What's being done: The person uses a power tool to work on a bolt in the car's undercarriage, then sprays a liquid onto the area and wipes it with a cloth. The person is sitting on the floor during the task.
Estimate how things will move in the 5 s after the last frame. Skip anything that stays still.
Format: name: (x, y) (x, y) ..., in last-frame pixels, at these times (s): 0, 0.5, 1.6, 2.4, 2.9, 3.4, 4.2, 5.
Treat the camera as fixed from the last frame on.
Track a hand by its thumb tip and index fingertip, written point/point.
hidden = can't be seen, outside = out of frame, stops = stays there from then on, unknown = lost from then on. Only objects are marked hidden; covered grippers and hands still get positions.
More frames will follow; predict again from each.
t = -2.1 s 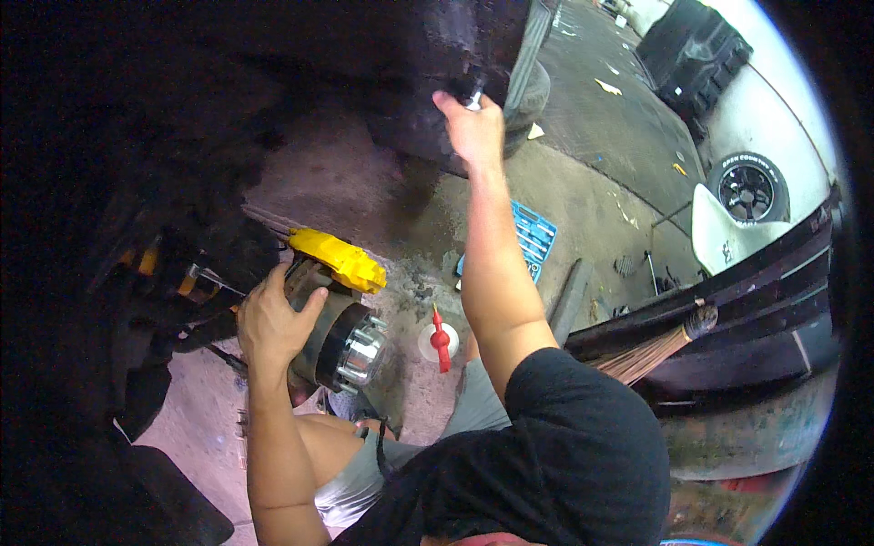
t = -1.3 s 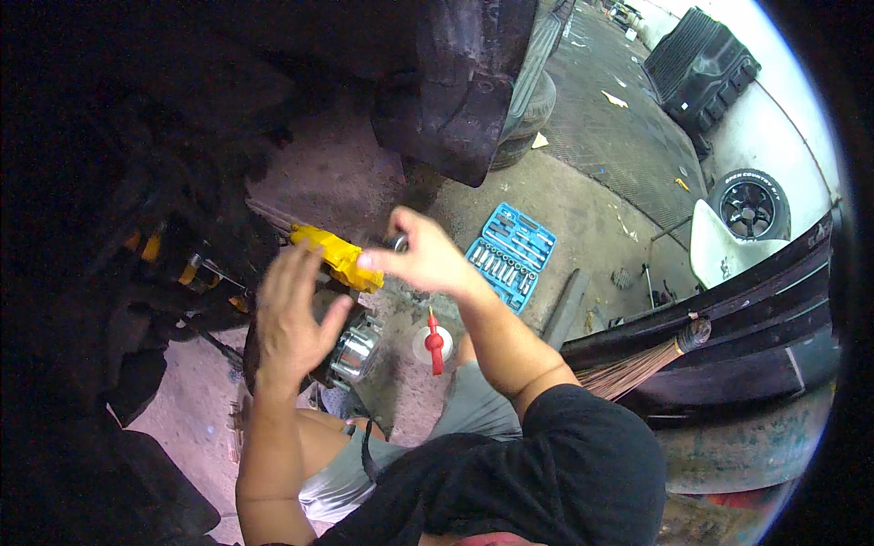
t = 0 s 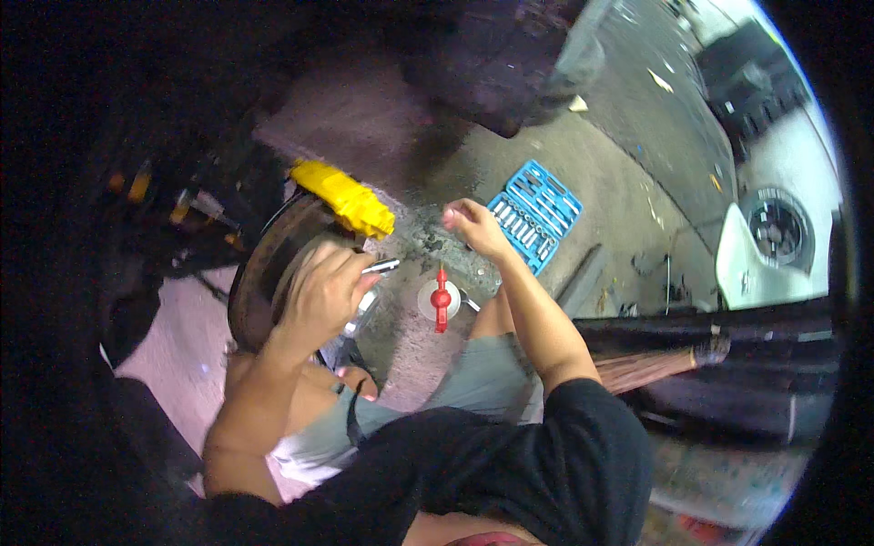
chrome socket driver tool: (380, 268) (492, 227) hidden hidden hidden hidden hidden hidden
left hand: (379, 280)/(374, 264) (493, 226)/(479, 216) (348, 232)/(298, 159) (340, 232)/(301, 175) (340, 231)/(304, 177) (337, 228)/(303, 178) stops
right hand: (448, 222)/(452, 222) (503, 241)/(487, 235) (456, 32)/(444, 36) (459, 24)/(449, 23) (456, 25)/(445, 27) (456, 23)/(447, 22) (457, 27)/(449, 26) (454, 27)/(448, 31)

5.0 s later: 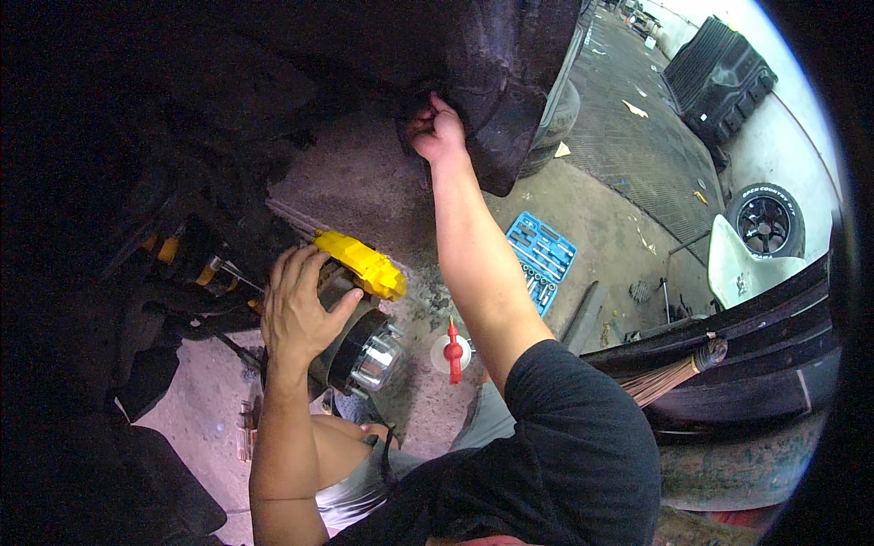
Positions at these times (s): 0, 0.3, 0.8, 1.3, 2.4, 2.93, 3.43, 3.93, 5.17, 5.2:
chrome socket driver tool: hidden hidden hidden hidden (473, 242) (509, 217) (531, 201) (488, 181) (495, 145) (494, 145)
right hand: (435, 98)/(430, 104) (436, 100)/(430, 102) (431, 100)/(428, 106) (436, 99)/(431, 98) (479, 210)/(469, 217) (531, 108)/(539, 113) (535, 190)/(529, 192) (485, 188)/(478, 182) (501, 141)/(485, 147) (498, 141)/(483, 148)

